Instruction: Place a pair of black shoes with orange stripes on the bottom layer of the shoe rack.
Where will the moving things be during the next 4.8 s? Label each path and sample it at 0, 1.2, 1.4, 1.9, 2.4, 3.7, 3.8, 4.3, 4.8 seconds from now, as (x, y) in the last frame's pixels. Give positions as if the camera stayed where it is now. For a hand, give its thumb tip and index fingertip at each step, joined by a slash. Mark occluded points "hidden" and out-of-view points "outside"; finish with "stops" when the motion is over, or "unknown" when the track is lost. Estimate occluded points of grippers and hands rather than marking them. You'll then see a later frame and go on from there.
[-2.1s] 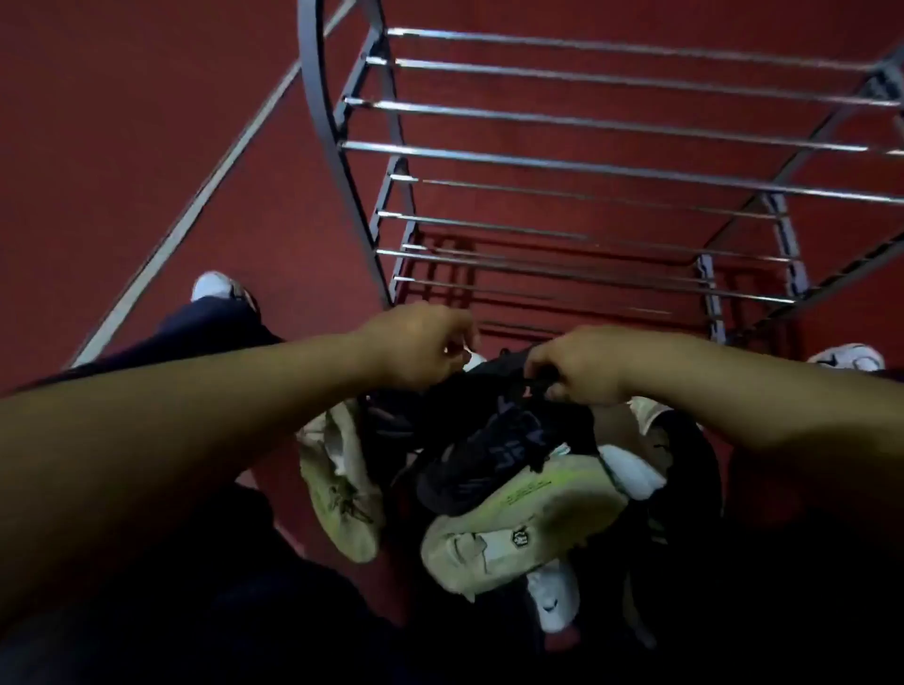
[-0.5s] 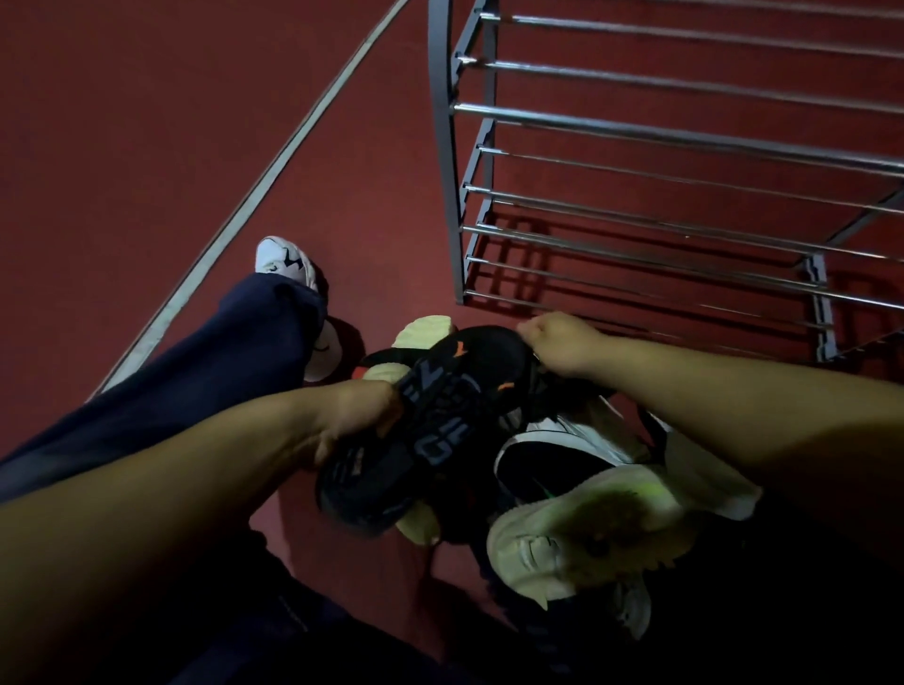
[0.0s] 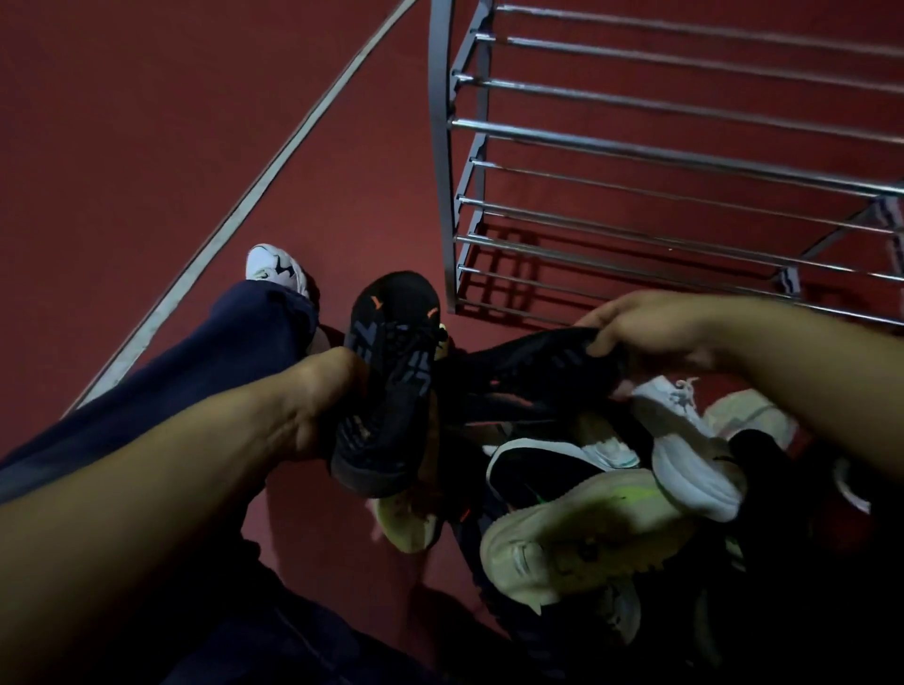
black shoe with grey lettering: (387, 381) (424, 388) (450, 407) (439, 418) (447, 430) (407, 384) (409, 381) (381, 361) (381, 361)
black shoe with orange stripes: (530, 376) (657, 430) (656, 521) (639, 496) (639, 496) (639, 496) (639, 496) (639, 496) (648, 559)
black shoe with orange stripes: (473, 544) (473, 544) (473, 544) (473, 544) (473, 544) (473, 544) (473, 544) (464, 529) (463, 473)
black shoe with white patterns: hidden (625, 414) (625, 414) (613, 391) (548, 476) (578, 392) stops
left hand: (369, 397)/(391, 410) (417, 398)/(424, 413) (437, 417)/(453, 419) (418, 432)/(435, 429) (422, 467)/(451, 455) (375, 416)/(371, 413) (385, 415)/(366, 374) (482, 508)/(481, 457) (466, 439)/(460, 388)
right hand: (598, 354)/(568, 352) (708, 345)/(709, 360) (673, 420)/(679, 395) (561, 405)/(534, 373) (548, 564)/(542, 543) (478, 483)/(474, 459) (481, 535)/(475, 510) (561, 577)/(554, 540) (601, 543)/(548, 460)

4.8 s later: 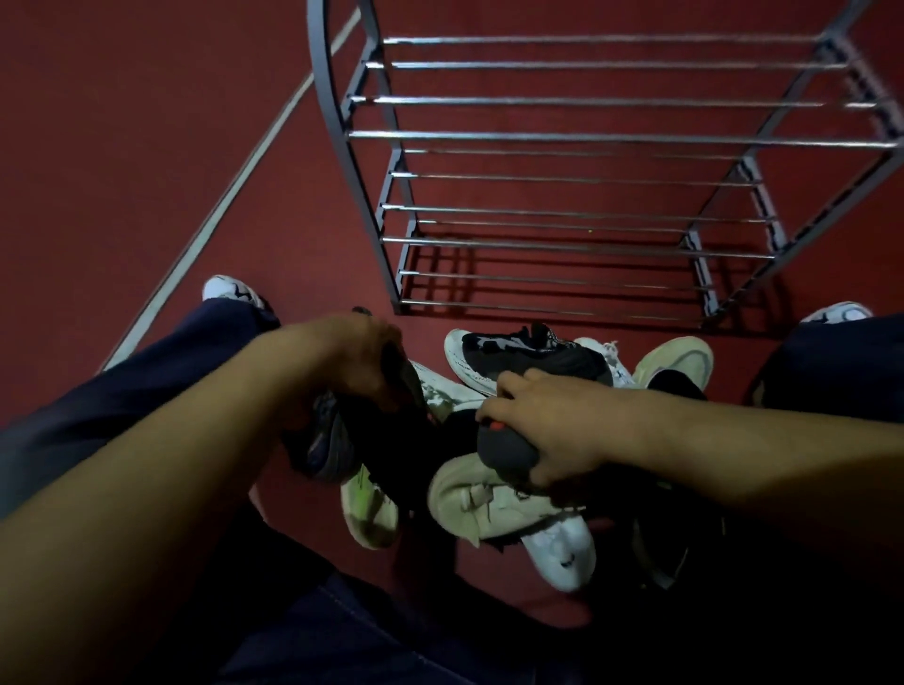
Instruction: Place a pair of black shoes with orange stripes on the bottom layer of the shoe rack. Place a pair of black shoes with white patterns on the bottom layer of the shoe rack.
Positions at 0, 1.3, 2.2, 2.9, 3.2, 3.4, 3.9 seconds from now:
black shoe with orange stripes: (520, 445) (508, 413) (491, 243) (476, 267) (489, 264) stops
black shoe with orange stripes: (395, 431) (443, 400) (433, 273) (428, 268) stops
black shoe with white patterns: (530, 356) (530, 356) (530, 356) (530, 356) (566, 341) (570, 347) (544, 347)
left hand: (402, 407)/(395, 367) (428, 424)/(435, 440) (419, 306)/(427, 326) (406, 295)/(415, 323) (439, 320)/(441, 320) (449, 339)/(451, 338) (447, 370)/(453, 367)
right hand: (530, 478)/(479, 417) (520, 433)/(520, 452) (503, 284)/(491, 287) (489, 297)/(498, 299) (549, 379)/(544, 355) (556, 386)/(547, 362) (556, 344)/(543, 321)

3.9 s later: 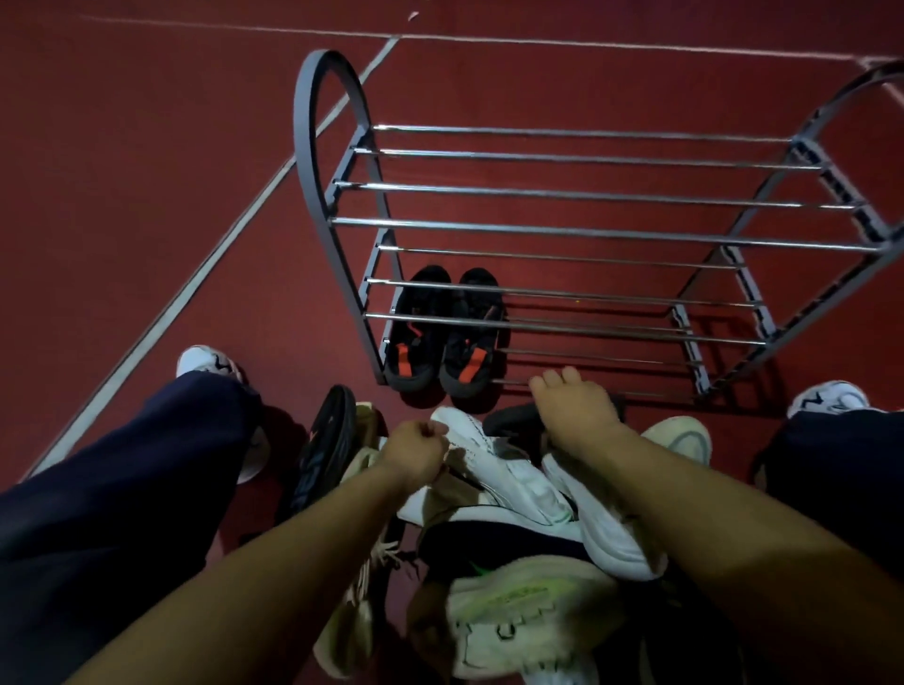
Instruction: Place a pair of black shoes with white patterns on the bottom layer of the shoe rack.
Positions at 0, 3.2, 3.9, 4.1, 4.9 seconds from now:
black shoe with white patterns: (544, 419) (725, 405) (659, 415) (618, 445) (630, 408)
black shoe with white patterns: hidden (717, 571) (618, 492) (548, 488) (557, 419)
left hand: (441, 442)/(446, 438) (745, 543)/(747, 533) (601, 370)/(605, 374) (521, 376)/(483, 377) (545, 455)/(551, 464)
right hand: (554, 414)/(540, 389) (757, 411)/(747, 434) (705, 422)/(702, 443) (648, 467)/(654, 486) (659, 435)/(653, 461)

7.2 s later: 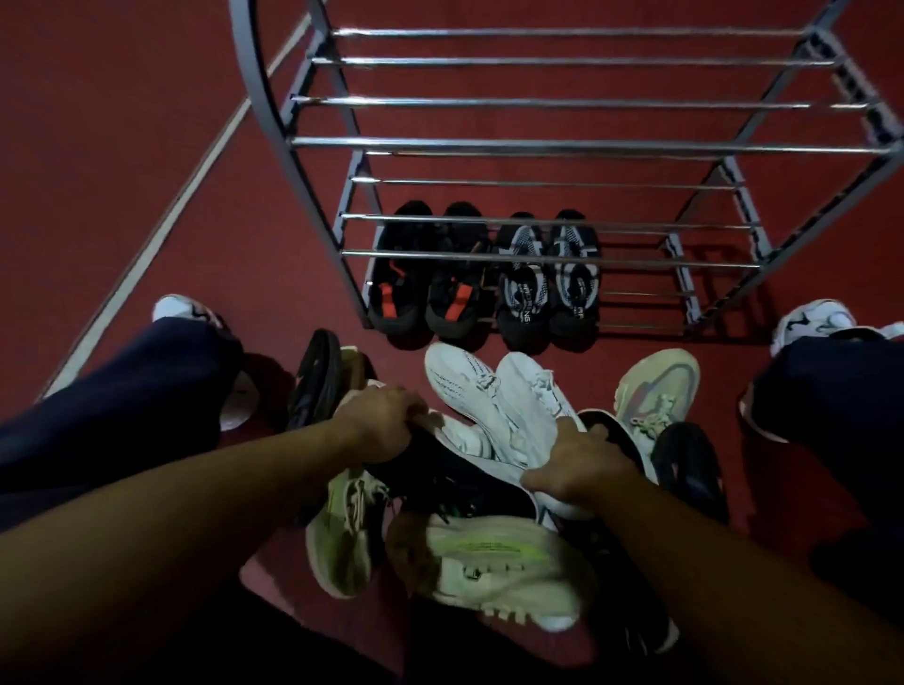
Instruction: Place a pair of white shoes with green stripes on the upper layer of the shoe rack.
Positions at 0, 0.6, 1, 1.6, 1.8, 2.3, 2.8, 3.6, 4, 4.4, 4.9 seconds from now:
white shoe with green stripes: (452, 431) (452, 431) (452, 431) (452, 431) (451, 446) (428, 445) (416, 434) (423, 457) (409, 365) (408, 255) (391, 216)
white shoe with green stripes: (470, 393) (470, 393) (470, 393) (470, 393) (493, 410) (487, 409) (489, 429) (462, 419) (500, 372) (483, 257) (485, 220)
white shoe with small black text: (541, 424) (540, 445) (569, 429) (573, 433) (565, 442) stops
left hand: (410, 426)/(417, 414) (488, 382)/(442, 422) (468, 415)/(454, 429) (457, 455)/(455, 431) (456, 477)/(438, 459) (419, 467)/(426, 492) (439, 459)/(442, 468) (409, 444)/(417, 459) (387, 382)/(388, 346) (388, 269)/(379, 240) (375, 265)/(405, 296)
right hand: (520, 479)/(562, 421) (564, 467)/(567, 486) (602, 463)/(592, 453) (615, 438)/(624, 415) (527, 436)/(515, 417) (525, 456)/(521, 420) (514, 427)/(495, 420) (473, 424)/(469, 449) (538, 413)/(519, 413) (520, 300)/(492, 288) (495, 252)/(491, 252)

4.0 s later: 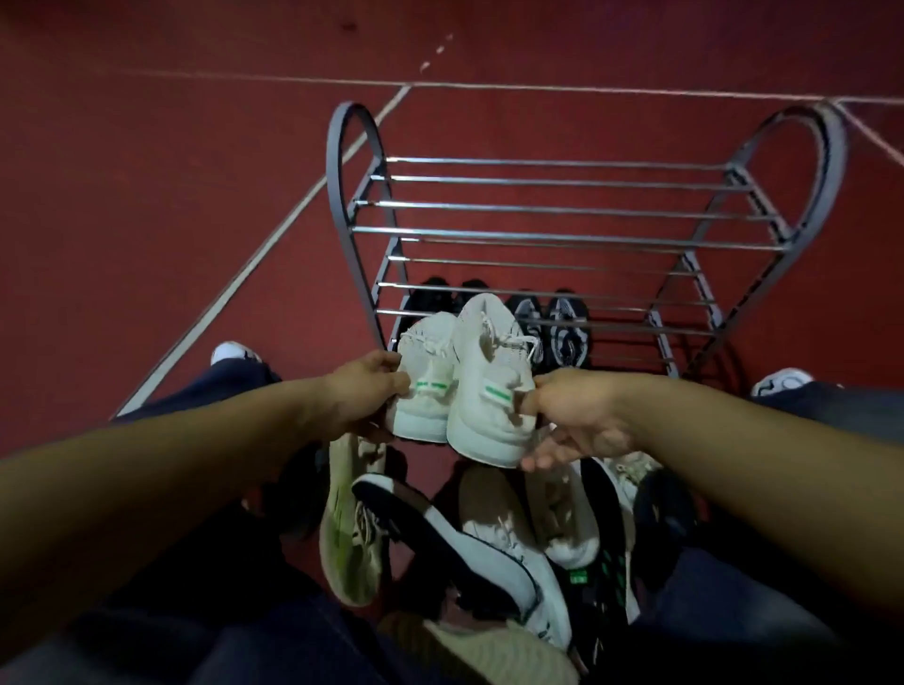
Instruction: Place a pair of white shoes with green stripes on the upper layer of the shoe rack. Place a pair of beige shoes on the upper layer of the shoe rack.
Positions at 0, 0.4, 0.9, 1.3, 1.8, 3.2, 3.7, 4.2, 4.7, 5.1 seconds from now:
white shoe with green stripes: (427, 376) (430, 306) (418, 280) (403, 272) stops
white shoe with green stripes: (492, 381) (484, 302) (488, 282) (455, 271) stops
beige shoe: (353, 520) (353, 520) (353, 520) (353, 520) (353, 520) (397, 410) (400, 400) (387, 431) (389, 414) (418, 403)
beige shoe: (480, 653) (480, 653) (480, 653) (480, 653) (480, 653) (480, 653) (464, 589) (489, 476) (487, 473) (454, 488)
left hand: (409, 389)/(412, 367) (415, 314)/(409, 295) (404, 315)/(425, 340) (393, 302)/(412, 319) (372, 341)/(380, 348) (403, 364)/(395, 354) (376, 350)/(380, 346) (385, 383)/(371, 401) (381, 395)/(386, 414) (386, 412)/(393, 414)
right hand: (519, 414)/(507, 418) (511, 338)/(491, 330) (497, 309)/(494, 310) (473, 297)/(469, 283) (483, 302)/(490, 290) unknown

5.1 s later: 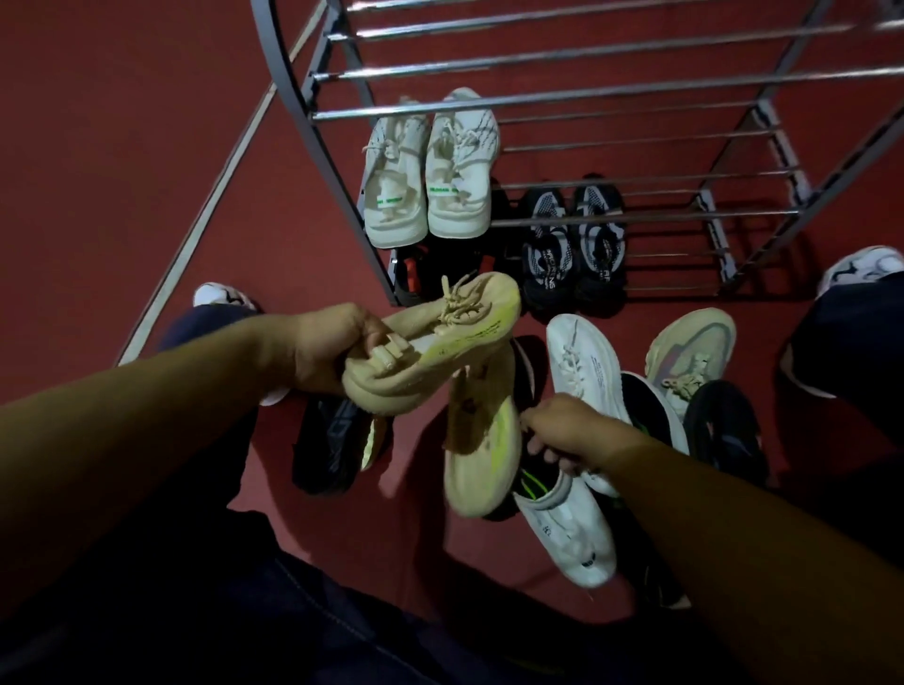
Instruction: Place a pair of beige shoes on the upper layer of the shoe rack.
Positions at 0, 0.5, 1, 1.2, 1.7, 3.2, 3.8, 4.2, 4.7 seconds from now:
beige shoe: (431, 343) (472, 420) (464, 429) (451, 415) (487, 397) (594, 158) (542, 169) stops
beige shoe: (482, 424) (563, 394) (550, 395) (553, 396) (559, 391) (686, 156) (635, 134) (611, 146) (604, 151)
left hand: (393, 360)/(402, 360) (472, 375)/(467, 378) (454, 428)/(448, 416) (438, 375)/(438, 376) (503, 394)/(512, 375) (588, 183)/(585, 205) (547, 213)/(551, 229) (539, 206)/(551, 230) (421, 348)/(413, 338)
right hand: (526, 415)/(529, 440) (583, 401)/(586, 413) (578, 405)/(579, 414) (579, 406)/(579, 417) (572, 392)/(581, 410) (716, 204)/(687, 208) (650, 195)/(649, 179) (622, 220)/(623, 220) (596, 212)/(654, 199)

